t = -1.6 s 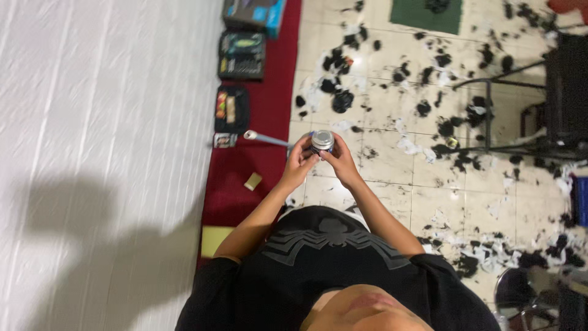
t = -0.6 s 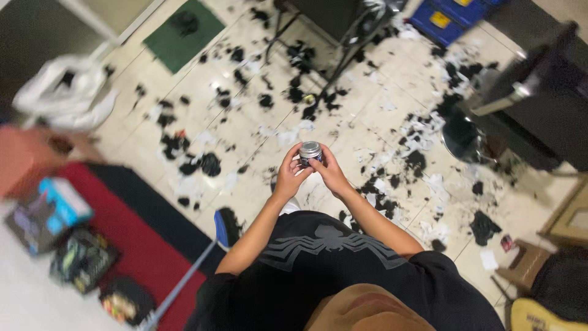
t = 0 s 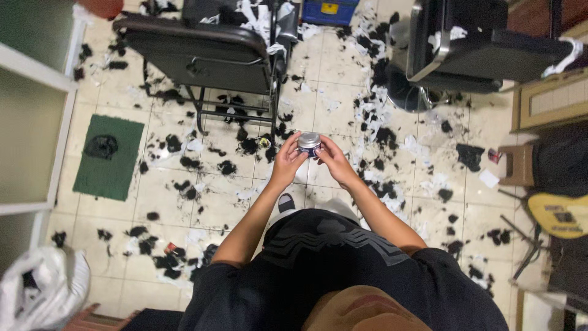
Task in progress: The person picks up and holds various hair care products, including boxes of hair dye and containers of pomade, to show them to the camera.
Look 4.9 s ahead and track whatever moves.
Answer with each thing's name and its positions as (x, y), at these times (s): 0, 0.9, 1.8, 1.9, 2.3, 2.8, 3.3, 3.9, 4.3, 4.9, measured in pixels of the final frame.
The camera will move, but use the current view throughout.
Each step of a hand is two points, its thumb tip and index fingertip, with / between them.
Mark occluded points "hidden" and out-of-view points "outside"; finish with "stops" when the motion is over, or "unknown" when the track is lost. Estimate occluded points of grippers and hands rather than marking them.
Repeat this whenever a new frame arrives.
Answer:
dark blue pomade jar with silver lid: (309, 144) outside outside outside outside outside outside outside outside outside
left hand: (308, 156)/(300, 134) (390, 8)/outside outside outside outside outside outside outside outside outside
right hand: (319, 150)/(317, 138) (391, 12)/outside outside outside outside outside outside outside outside outside

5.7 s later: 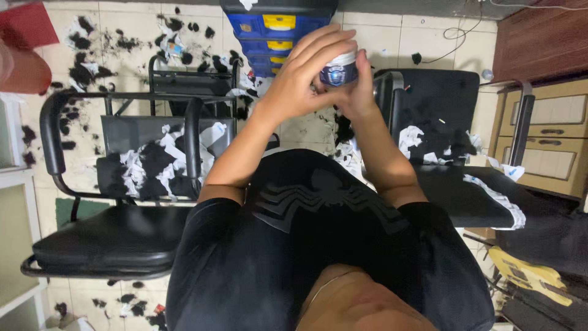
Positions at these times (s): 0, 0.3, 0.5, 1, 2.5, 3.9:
dark blue pomade jar with silver lid: (338, 67) (309, 45) (298, 26) (255, 12) outside outside
left hand: (346, 92)/(348, 44) (291, 31)/(310, 23) (267, 12)/outside outside outside outside
right hand: (364, 49)/(327, 57) (335, 24)/(294, 30) (325, 7)/(284, 11) (237, 15)/outside outside outside

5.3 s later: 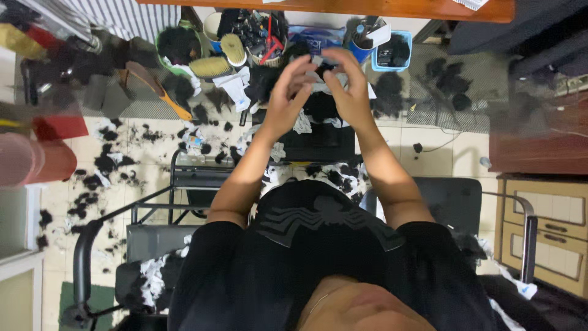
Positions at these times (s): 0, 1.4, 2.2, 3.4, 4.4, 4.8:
left hand: (311, 87)/(307, 59) outside outside outside outside outside
right hand: (326, 75)/(326, 53) outside outside outside outside outside

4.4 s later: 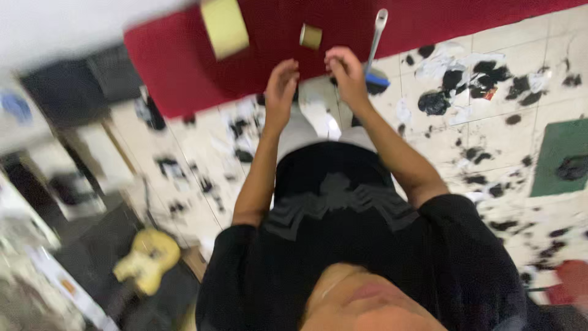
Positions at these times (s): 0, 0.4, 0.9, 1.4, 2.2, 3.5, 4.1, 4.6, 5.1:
left hand: (294, 81)/(292, 64) (301, 26)/(305, 16) outside outside outside (342, 316)/(361, 317) outside outside outside
right hand: (330, 65)/(325, 61) (336, 16)/(336, 10) outside outside outside (334, 327)/(345, 329) outside outside outside

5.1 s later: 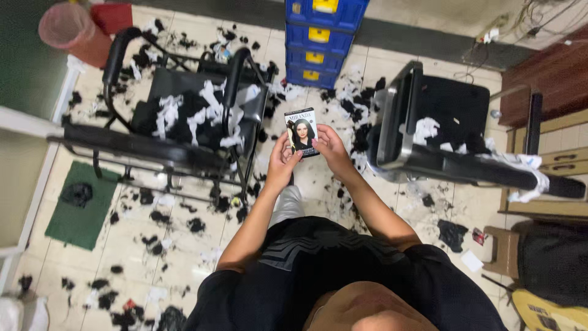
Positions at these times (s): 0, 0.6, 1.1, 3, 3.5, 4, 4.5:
Miranda hair dye box with woman's portrait: (302, 132) (327, 14) outside hidden hidden hidden hidden
left hand: (301, 153)/(291, 131) (316, 32)/(314, 8) outside unknown
right hand: (313, 142)/(312, 129) (334, 23)/(339, 10) outside unknown

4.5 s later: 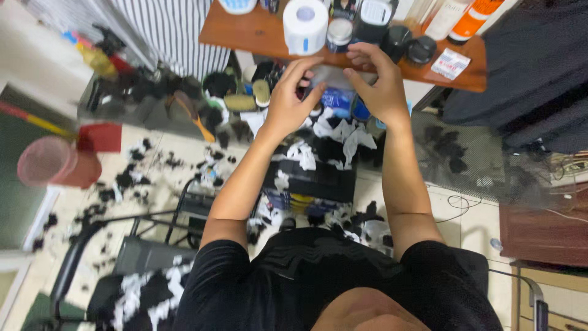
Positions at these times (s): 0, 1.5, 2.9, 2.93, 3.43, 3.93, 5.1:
left hand: (324, 89)/(320, 62) outside outside outside outside outside unknown
right hand: (347, 73)/(351, 49) outside outside outside outside outside unknown

